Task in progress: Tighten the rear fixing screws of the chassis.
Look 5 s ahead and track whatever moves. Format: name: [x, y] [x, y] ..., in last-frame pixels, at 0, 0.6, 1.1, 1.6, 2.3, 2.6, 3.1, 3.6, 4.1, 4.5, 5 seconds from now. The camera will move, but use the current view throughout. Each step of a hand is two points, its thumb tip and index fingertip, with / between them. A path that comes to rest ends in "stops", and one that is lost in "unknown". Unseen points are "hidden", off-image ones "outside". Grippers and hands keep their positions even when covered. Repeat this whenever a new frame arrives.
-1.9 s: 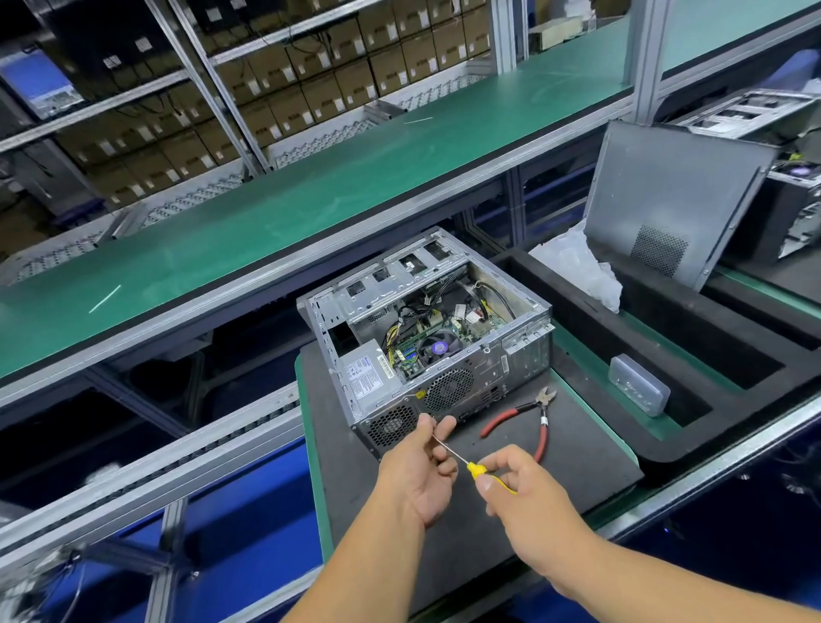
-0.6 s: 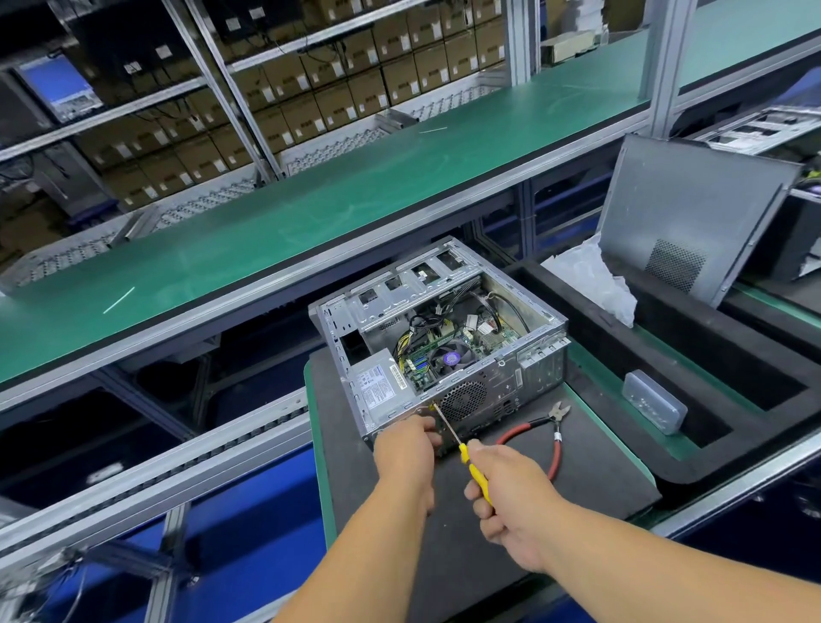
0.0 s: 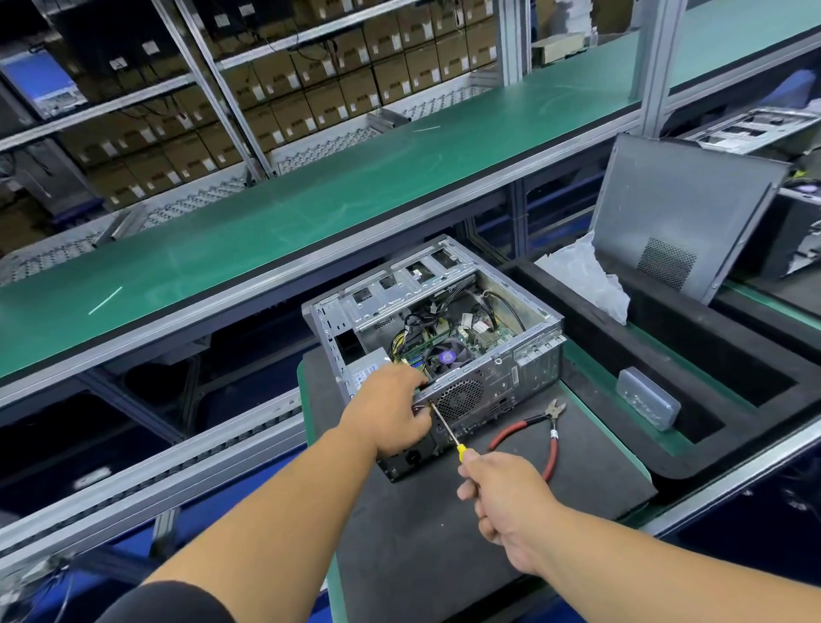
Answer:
yellow and black screwdriver: [462, 451] [458, 445] [463, 448] [463, 448] [470, 442] [467, 452] [474, 453] [464, 445] [463, 432] [470, 439] [465, 445]
right hand: [467, 453]/[460, 470] [458, 447]/[463, 472] [469, 436]/[461, 468] [462, 438]/[458, 471] [459, 438]/[474, 462] [462, 435]/[452, 456] [449, 431]/[437, 439] [441, 441]/[450, 441] [468, 426]/[456, 437] [460, 434]/[464, 446] [461, 425]/[442, 439]

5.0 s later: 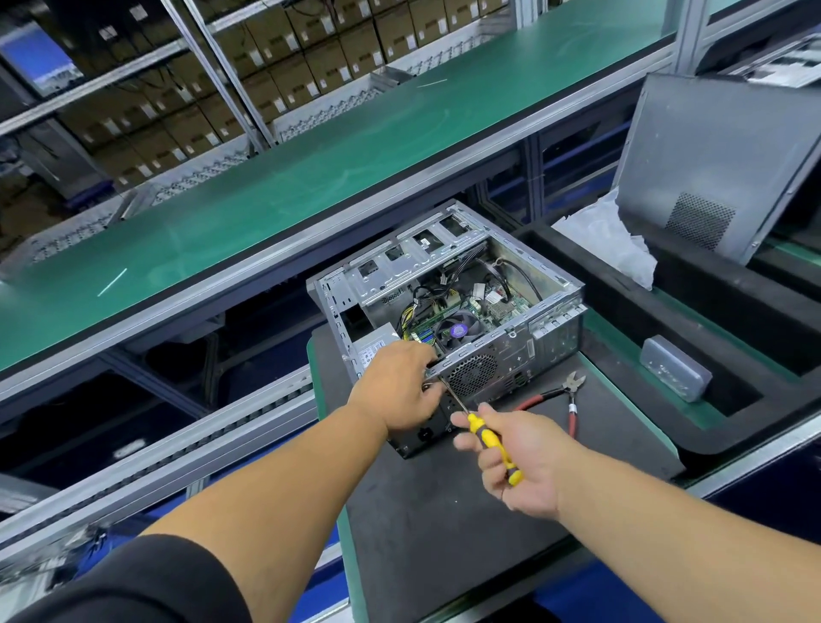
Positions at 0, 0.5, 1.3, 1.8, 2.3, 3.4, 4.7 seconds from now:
yellow and black screwdriver: [477, 425] [470, 411] [475, 420] [476, 427] [477, 426] [513, 477] [482, 456]
left hand: [440, 382]/[424, 371] [440, 382]/[424, 376] [442, 386]/[430, 366] [424, 382]/[432, 361] [432, 488]/[429, 457] [465, 425]/[468, 427] [462, 428]/[472, 423]
right hand: [473, 404]/[452, 419] [479, 407]/[467, 422] [460, 415]/[470, 419] [471, 410]/[466, 424] [467, 418]/[469, 424] [512, 463]/[505, 470] [484, 452]/[472, 455]

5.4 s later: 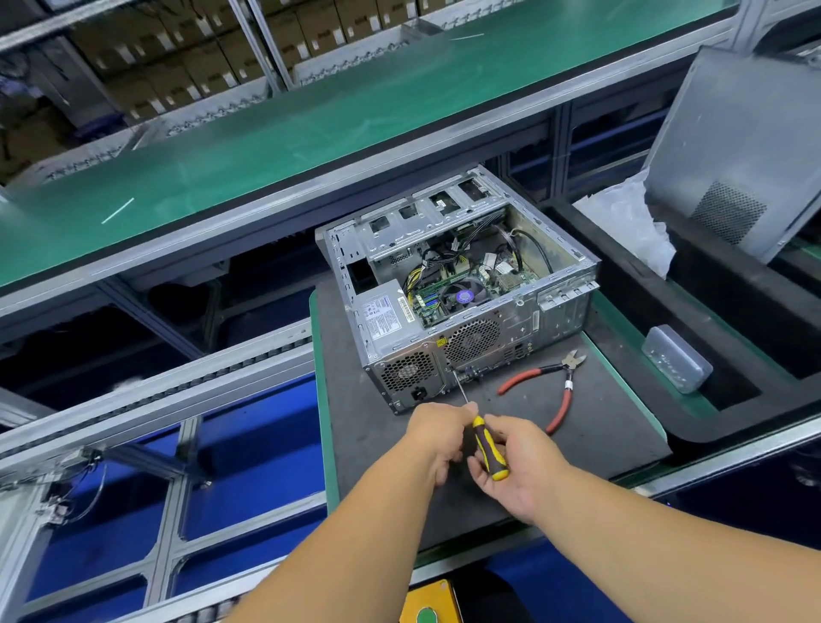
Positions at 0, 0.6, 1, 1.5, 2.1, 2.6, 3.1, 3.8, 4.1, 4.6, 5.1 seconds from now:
yellow and black screwdriver: [478, 423] [483, 418] [484, 419] [485, 419] [488, 416] [488, 416] [486, 416] [482, 414] [480, 410] [471, 404] [481, 413]
left hand: [473, 407]/[467, 421] [492, 421]/[489, 439] [483, 303]/[448, 298] [464, 354]/[434, 337] stops
right hand: [480, 421]/[472, 428] [497, 431]/[485, 425] [494, 434]/[489, 426] [485, 433]/[489, 415] [496, 424]/[491, 421] [507, 426]/[497, 418] [502, 420]/[495, 425] [482, 414]/[482, 435] [486, 403]/[485, 425] [476, 402]/[486, 426] [470, 406]/[485, 430]

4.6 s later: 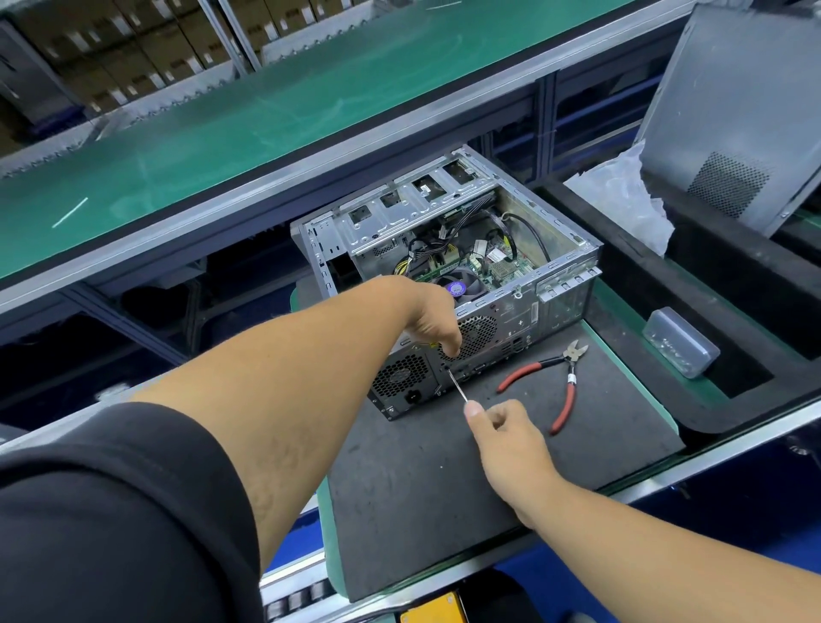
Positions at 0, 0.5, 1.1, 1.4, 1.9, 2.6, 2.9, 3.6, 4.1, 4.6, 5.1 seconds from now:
yellow and black screwdriver: [471, 407] [482, 416] [476, 418] [471, 407] [484, 420] [551, 410] [542, 395] [531, 384] [535, 392] [540, 401] [545, 397]
left hand: [460, 347]/[432, 337] [459, 348]/[430, 336] [461, 281]/[462, 298] [412, 415]/[424, 392] [425, 424]/[430, 403] [515, 359]/[516, 365] [507, 361]/[514, 356] [501, 352]/[512, 350] [518, 376]/[538, 372] [542, 390]/[553, 396] [542, 358]/[527, 398]
right hand: [476, 405]/[487, 430] [470, 409]/[487, 434] [470, 409]/[475, 439] [473, 404]/[476, 440] [484, 400]/[469, 436] [553, 402]/[554, 437] [545, 388]/[543, 425] [541, 379]/[540, 414] [545, 379]/[533, 412] [542, 392]/[532, 413] [544, 418]/[555, 418]

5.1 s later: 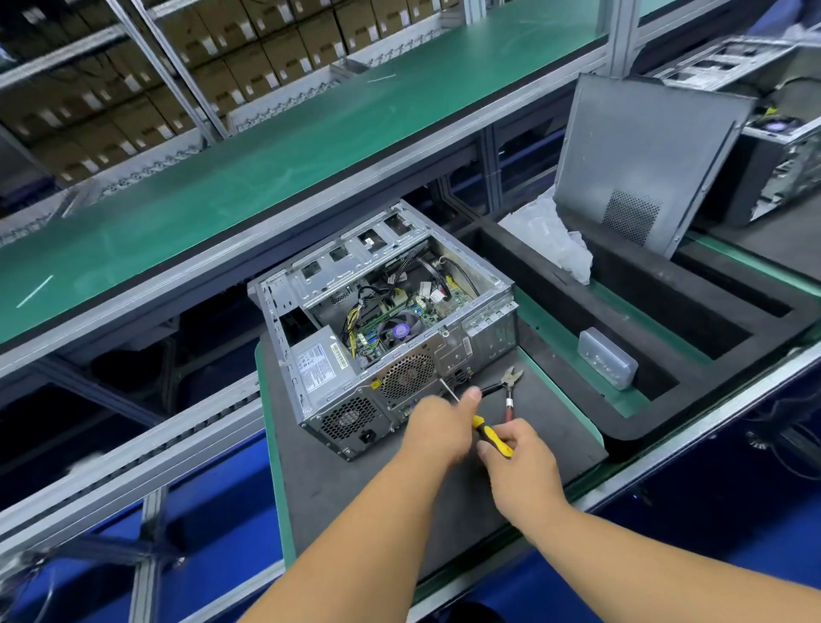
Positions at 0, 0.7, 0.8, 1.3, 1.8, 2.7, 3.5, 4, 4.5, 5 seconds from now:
left hand: [471, 388]/[464, 426] [417, 373]/[409, 370] [417, 375]/[408, 369] [414, 375]/[409, 375] [418, 375]/[411, 370] [419, 374]/[411, 367] [415, 373]/[403, 369] [416, 373]/[408, 373] [408, 378]/[411, 381] [441, 338]/[432, 354]
right hand: [481, 443]/[489, 442] [480, 434]/[483, 440] [478, 430]/[474, 443] [475, 418]/[472, 440] [486, 416]/[474, 445] [481, 411]/[466, 443] [474, 407]/[480, 428] [470, 407]/[467, 438] [470, 402]/[467, 431] [465, 428]/[464, 412]

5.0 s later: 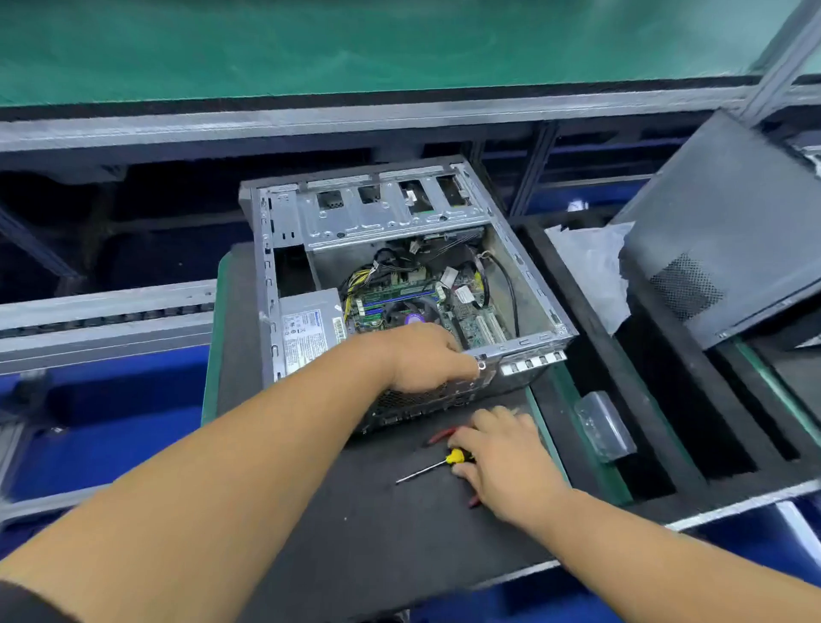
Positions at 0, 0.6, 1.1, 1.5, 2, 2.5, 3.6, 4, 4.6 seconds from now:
left hand: [476, 368]/[449, 371] [447, 332]/[453, 321] [455, 363]/[452, 348] [483, 348]/[487, 351] [476, 351]/[481, 354] [457, 356]/[467, 359] [456, 351]/[449, 346] [458, 351]/[450, 347] [458, 355]/[458, 348]
right hand: [450, 464]/[452, 443] [495, 287]/[482, 281] [514, 272]/[499, 270] [511, 277]/[491, 276] [510, 280]/[489, 279] stops

